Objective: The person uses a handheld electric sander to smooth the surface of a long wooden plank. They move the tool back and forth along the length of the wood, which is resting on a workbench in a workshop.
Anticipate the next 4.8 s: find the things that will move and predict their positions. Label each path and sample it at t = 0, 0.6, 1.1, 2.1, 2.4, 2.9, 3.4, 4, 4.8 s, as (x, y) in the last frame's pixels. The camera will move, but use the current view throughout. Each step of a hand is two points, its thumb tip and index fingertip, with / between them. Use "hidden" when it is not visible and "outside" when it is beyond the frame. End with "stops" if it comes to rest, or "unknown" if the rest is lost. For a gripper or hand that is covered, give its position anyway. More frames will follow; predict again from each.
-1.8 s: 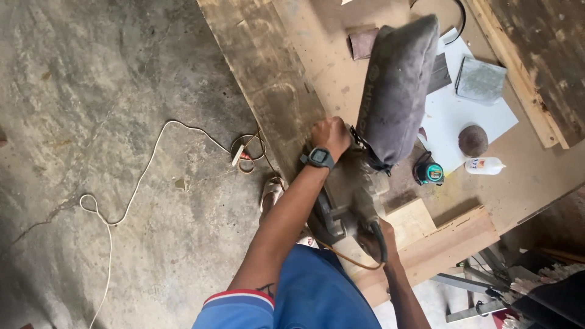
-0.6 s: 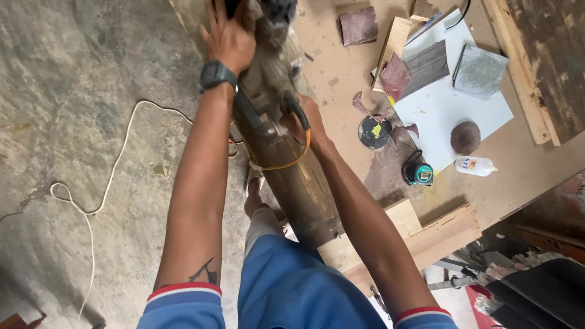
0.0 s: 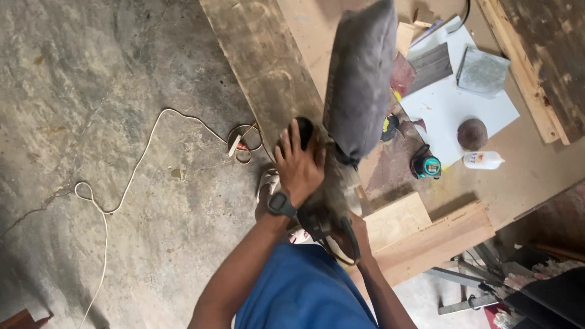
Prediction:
electric belt sander with gray dust bag: (336, 178) (279, 59) (268, 52) (287, 139) (254, 70) (247, 72) (307, 189) (330, 210) (321, 179)
left hand: (324, 149)/(319, 128) (266, 22)/(260, 7) (250, 11)/(242, 27) (275, 109)/(268, 100) (232, 34)/(230, 39) (228, 32)/(224, 39) (297, 163)/(290, 160) (325, 181)/(317, 176) (317, 152)/(310, 138)
right hand: (330, 231)/(339, 223) (285, 108)/(289, 115) (274, 95)/(276, 97) (294, 168)/(288, 172) (268, 115)/(265, 113) (254, 112)/(253, 111) (292, 230)/(306, 225) (313, 249)/(322, 244) (310, 221)/(316, 214)

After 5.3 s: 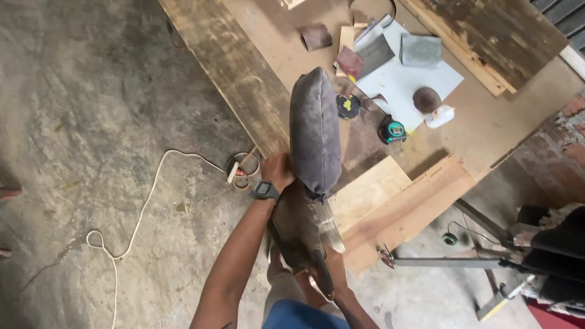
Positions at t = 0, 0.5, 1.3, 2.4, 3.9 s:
electric belt sander with gray dust bag: (306, 210) (291, 151) (318, 185) (350, 168) (333, 144)
left hand: (293, 164)/(287, 168) (271, 113)/(269, 118) (308, 141)/(303, 143) (333, 125)/(329, 129) (343, 224)/(342, 218)
right hand: (306, 260)/(313, 253) (293, 201)/(297, 194) (317, 236)/(325, 231) (356, 220)/(361, 216) (351, 195)/(356, 189)

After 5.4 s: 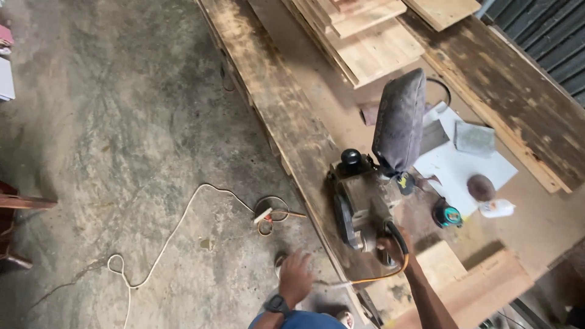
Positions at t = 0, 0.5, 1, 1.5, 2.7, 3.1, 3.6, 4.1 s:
electric belt sander with gray dust bag: (367, 190) (320, 123) (326, 143) (285, 79) outside outside outside outside
right hand: (379, 244)/(384, 240) (328, 159)/(329, 155) (340, 179)/(343, 177) (303, 118)/(299, 114) outside outside outside outside

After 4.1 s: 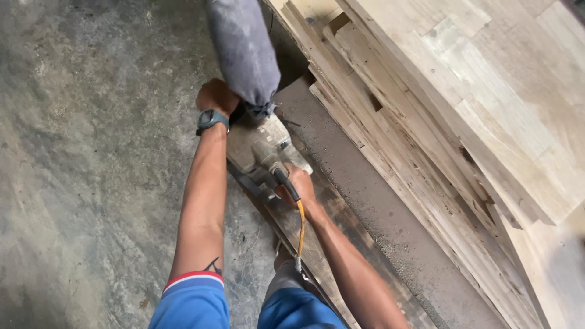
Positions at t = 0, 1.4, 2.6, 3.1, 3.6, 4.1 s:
electric belt sander with gray dust bag: (261, 139) (274, 112) (225, 139) (230, 136) (259, 119) (294, 121)
left hand: (230, 93)/(225, 95) (256, 61)/(243, 60) (194, 92)/(189, 96) (194, 92)/(190, 95) (228, 73)/(222, 74) (282, 64)/(269, 71)
right hand: (279, 187)/(281, 177) (288, 159)/(293, 155) (247, 179)/(248, 174) (251, 176)/(252, 174) (271, 175)/(272, 163) (308, 170)/(310, 164)

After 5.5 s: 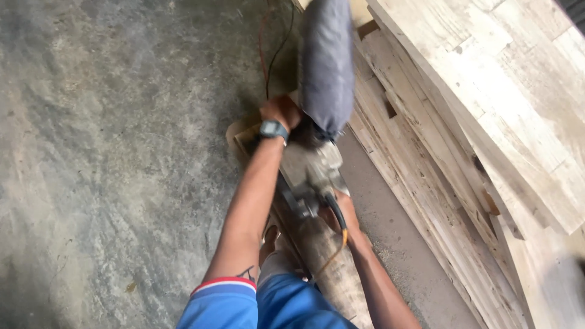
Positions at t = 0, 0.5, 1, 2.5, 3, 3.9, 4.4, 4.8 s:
electric belt sander with gray dust bag: (313, 160) (315, 137) (343, 194) (258, 131) (232, 135) (274, 107) (306, 104) (299, 108)
left hand: (295, 108)/(292, 112) (297, 81)/(293, 87) (325, 133)/(323, 141) (233, 83)/(225, 83) (202, 87)/(198, 93) (251, 58)/(246, 59) (296, 51)/(285, 56) (285, 56)/(278, 61)
right hand: (322, 206)/(324, 203) (321, 188)/(326, 185) (353, 243)/(357, 239) (274, 177)/(275, 170) (252, 173)/(253, 175) (286, 160)/(286, 149) (313, 153)/(315, 148) (303, 151)/(305, 148)

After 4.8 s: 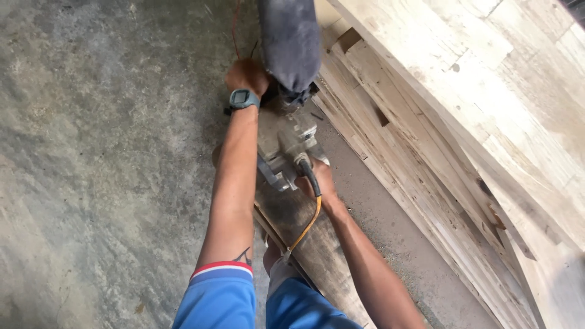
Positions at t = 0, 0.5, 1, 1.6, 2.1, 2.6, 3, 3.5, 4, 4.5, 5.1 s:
electric belt sander with gray dust bag: (286, 126) (256, 142) (237, 156) (275, 149) (319, 192) (341, 233) (294, 164) (294, 155) (350, 223) (323, 191) (279, 149)
left hand: (264, 71)/(257, 77) (225, 90)/(221, 93) (199, 99)/(196, 110) (243, 97)/(239, 99) (291, 136)/(292, 143) (320, 180)/(313, 179) (263, 111)/(257, 114) (262, 102)/(256, 104) (327, 173)/(318, 173) (301, 139)/(297, 144) (249, 95)/(242, 98)
right hand: (295, 172)/(298, 168) (271, 192)/(275, 182) (258, 200)/(258, 190) (286, 204)/(290, 195) (329, 239)/(333, 231) (360, 284)/(366, 281) (315, 206)/(314, 210) (315, 197)/(316, 197) (370, 267)/(369, 263) (341, 234)/(342, 230) (298, 194)/(297, 193)

